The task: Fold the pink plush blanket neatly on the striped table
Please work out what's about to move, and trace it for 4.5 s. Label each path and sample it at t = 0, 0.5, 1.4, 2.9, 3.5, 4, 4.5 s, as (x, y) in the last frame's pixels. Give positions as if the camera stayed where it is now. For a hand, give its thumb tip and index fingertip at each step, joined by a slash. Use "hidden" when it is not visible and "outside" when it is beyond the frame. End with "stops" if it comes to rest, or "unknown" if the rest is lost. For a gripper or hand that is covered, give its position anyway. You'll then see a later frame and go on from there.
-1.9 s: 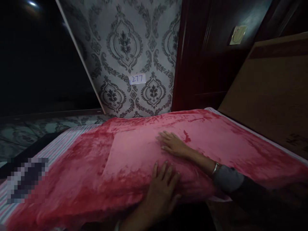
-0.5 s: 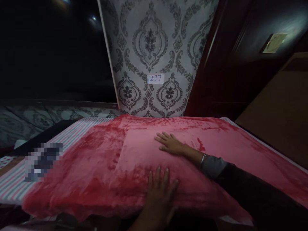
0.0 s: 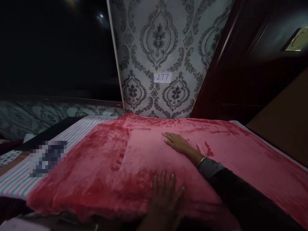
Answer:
left hand: (180, 211)/(183, 187) (161, 207)/(169, 183) (162, 212)/(165, 185) (145, 193)/(142, 172) (147, 170)/(144, 154) (147, 168)/(144, 153) (165, 178)/(166, 161)
right hand: (165, 141)/(163, 134) (150, 157)/(145, 145) (149, 139)/(149, 131) unknown

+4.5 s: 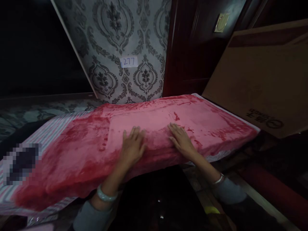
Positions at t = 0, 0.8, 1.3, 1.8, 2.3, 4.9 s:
left hand: (144, 143)/(144, 132) (154, 154)/(156, 141) (126, 143)/(122, 133) (125, 145)/(123, 136) (114, 161)/(117, 147) unknown
right hand: (169, 138)/(167, 127) (164, 148)/(161, 138) (158, 134)/(157, 125) (162, 137)/(160, 128) (178, 149)/(173, 137) (174, 128)/(173, 131)

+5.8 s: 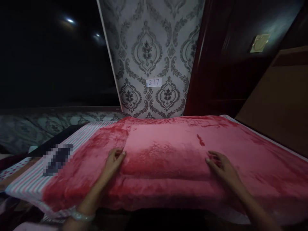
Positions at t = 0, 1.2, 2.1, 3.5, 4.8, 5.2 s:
left hand: (129, 151)/(127, 150) (145, 130)/(142, 127) (155, 131)/(153, 127) (153, 145)/(151, 136) (142, 172)/(142, 152) (127, 165)/(132, 152)
right hand: (204, 157)/(204, 153) (177, 131)/(179, 127) (172, 129)/(172, 128) (173, 142)/(173, 135) (186, 165)/(186, 149) (204, 171)/(199, 153)

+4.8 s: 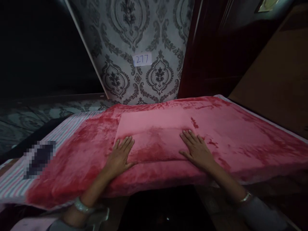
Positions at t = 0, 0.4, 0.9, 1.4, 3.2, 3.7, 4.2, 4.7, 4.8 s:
small folded pink plush blanket: (155, 135) (155, 136) (154, 131) (155, 128) (157, 136) (157, 137) (158, 133) stops
left hand: (135, 161)/(133, 141) (118, 157)/(123, 143) (116, 143)/(116, 133) (111, 90)/(108, 92) (119, 152)/(116, 144) (126, 123)/(124, 119) (131, 114)/(128, 108) (130, 130)/(126, 122) (129, 134)/(128, 125)
right hand: (179, 149)/(179, 134) (197, 153)/(192, 137) (195, 136)/(189, 127) (198, 85)/(195, 89) (206, 147)/(202, 140) (187, 122)/(185, 116) (182, 117)/(182, 109) (191, 129)/(192, 120) (192, 133)/(192, 124)

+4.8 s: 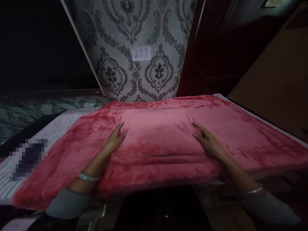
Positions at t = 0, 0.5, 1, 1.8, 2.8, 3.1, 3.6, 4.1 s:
left hand: (126, 133)/(125, 124) (149, 132)/(146, 121) (152, 141)/(150, 126) (140, 117)/(140, 109) (136, 128)/(133, 121) (119, 143)/(118, 136) (118, 149)/(120, 148) (116, 149)/(115, 145)
right hand: (191, 134)/(191, 124) (169, 128)/(170, 115) (164, 136)/(164, 125) (171, 112)/(171, 104) (180, 123)/(180, 116) (205, 139)/(199, 134) (203, 149)/(201, 146) (203, 145)/(204, 148)

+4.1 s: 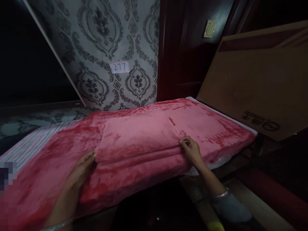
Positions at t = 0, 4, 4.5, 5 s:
left hand: (102, 156)/(100, 153) (105, 161)/(102, 160) (124, 137)/(119, 128) (129, 141)/(123, 131)
right hand: (179, 139)/(181, 142) (183, 144)/(186, 147) (160, 130)/(159, 121) (157, 135)/(157, 126)

